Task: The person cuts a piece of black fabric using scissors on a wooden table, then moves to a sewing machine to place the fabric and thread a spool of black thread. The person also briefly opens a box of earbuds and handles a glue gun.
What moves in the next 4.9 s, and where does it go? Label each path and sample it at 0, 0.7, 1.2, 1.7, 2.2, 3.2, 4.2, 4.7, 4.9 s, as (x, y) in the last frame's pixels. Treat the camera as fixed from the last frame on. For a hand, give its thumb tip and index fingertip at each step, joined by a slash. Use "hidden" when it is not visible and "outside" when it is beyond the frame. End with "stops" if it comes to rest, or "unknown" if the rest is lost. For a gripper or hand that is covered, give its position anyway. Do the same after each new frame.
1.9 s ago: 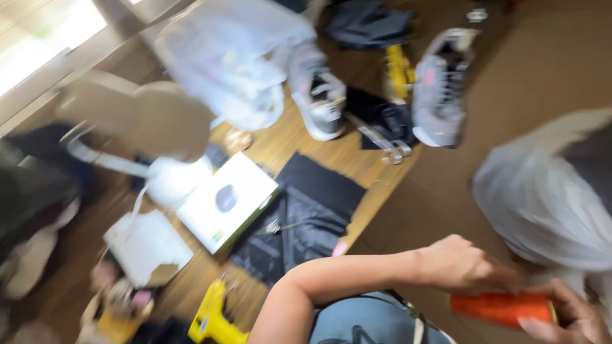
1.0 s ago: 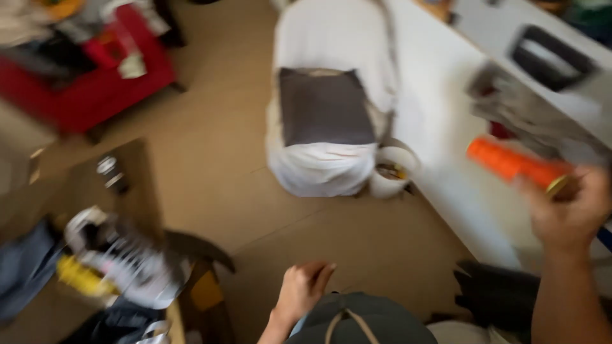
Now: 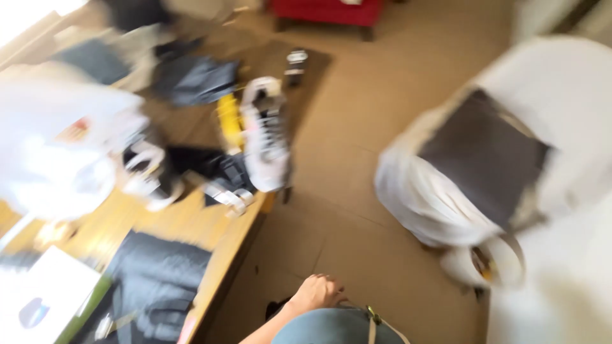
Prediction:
black thread spool with yellow core: outside outside outside (9, 224) (52, 338) outside outside outside outside
white and green earbuds box: (43, 304) (66, 295) (106, 281) (132, 235) (123, 227) (123, 227) (123, 227) hidden hidden
left hand: (347, 298)/(333, 297) outside (61, 330)/outside (74, 293)/(35, 297) (78, 342)/outside outside outside outside outside
right hand: (552, 284)/(569, 277) (180, 262)/(176, 246) (24, 249)/(18, 227) (27, 211)/(40, 206) (62, 314)/(65, 308) outside outside outside outside

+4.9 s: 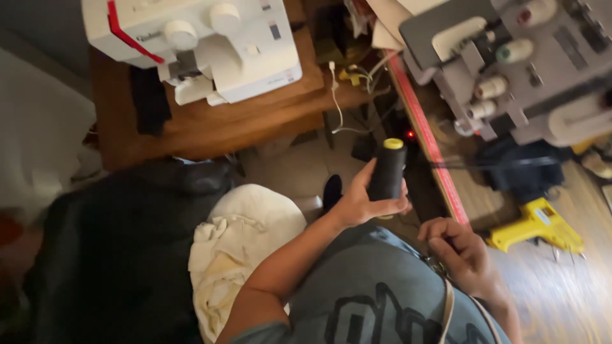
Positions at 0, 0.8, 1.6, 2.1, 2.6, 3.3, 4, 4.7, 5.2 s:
black thread spool with yellow core: (387, 176) (304, 93) outside outside outside outside (200, 17) (221, 26) (183, 31)
left hand: (405, 204)/(399, 174) (322, 121)/(325, 91) (176, 23)/outside outside outside outside (178, 28)/(219, 3) (206, 33)/(227, 20) (164, 2)/(187, 3)
right hand: (433, 237)/(432, 246) (360, 137)/(362, 140) outside outside outside outside outside outside outside

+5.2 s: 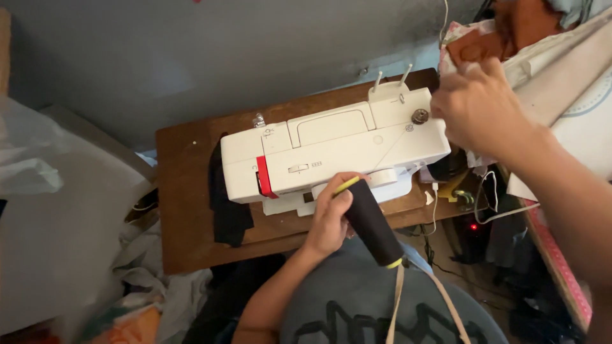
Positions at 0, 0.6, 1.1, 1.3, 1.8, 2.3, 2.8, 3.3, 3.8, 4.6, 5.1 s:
black thread spool with yellow core: (370, 223) (390, 225) (387, 204) (385, 205) (354, 217) (389, 208) (391, 210) (379, 200) (355, 162) (326, 185) (306, 216)
left hand: (353, 191)/(368, 184) (366, 219)/(374, 204) (356, 213)/(360, 197) (349, 212)/(358, 182) (314, 214)/(334, 179) (357, 200)/(361, 182) (360, 207)/(367, 190) (341, 198)/(345, 167) (318, 184)/(327, 177) (292, 203)/(288, 177) (284, 214)/(299, 194)
right hand: (454, 113)/(440, 123) (447, 108)/(434, 112) (424, 94)/(418, 105) (402, 140)/(396, 115) (445, 154)/(436, 159) (404, 100)/(408, 94) (425, 112)/(416, 122) (437, 94)/(430, 111) (404, 108)/(410, 108) (411, 100)/(405, 103) (439, 121)/(418, 122)

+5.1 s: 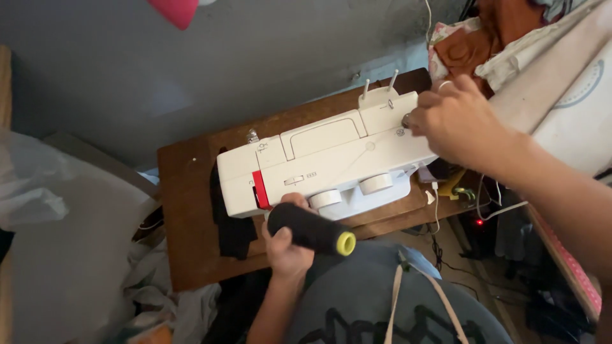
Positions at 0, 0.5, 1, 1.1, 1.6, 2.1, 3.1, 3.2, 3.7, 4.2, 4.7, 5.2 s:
black thread spool with yellow core: (310, 229) (297, 270) (306, 268) (308, 268) (315, 262) (318, 256) (318, 250) (319, 251) (330, 268) (336, 279) (349, 296) (358, 295)
left hand: (287, 229)/(302, 207) (274, 268)/(289, 259) (284, 265)/(301, 253) (285, 265)/(297, 255) (294, 260)/(311, 248) (300, 254)/(312, 239) (302, 249)/(310, 229) (302, 248)/(310, 228) (312, 259)/(328, 243) (321, 298)/(330, 247) (341, 318)/(340, 270) (346, 321)/(350, 269)
right hand: (434, 125)/(414, 128) (406, 103)/(409, 110) (418, 121)/(406, 126) (406, 113)/(405, 121) (429, 121)/(427, 130) (421, 115)/(413, 129) (421, 118)/(417, 123) (420, 118)/(416, 123) (414, 116)/(414, 122) (426, 115)/(425, 121) (407, 197)/(417, 188) (386, 226)/(382, 218)

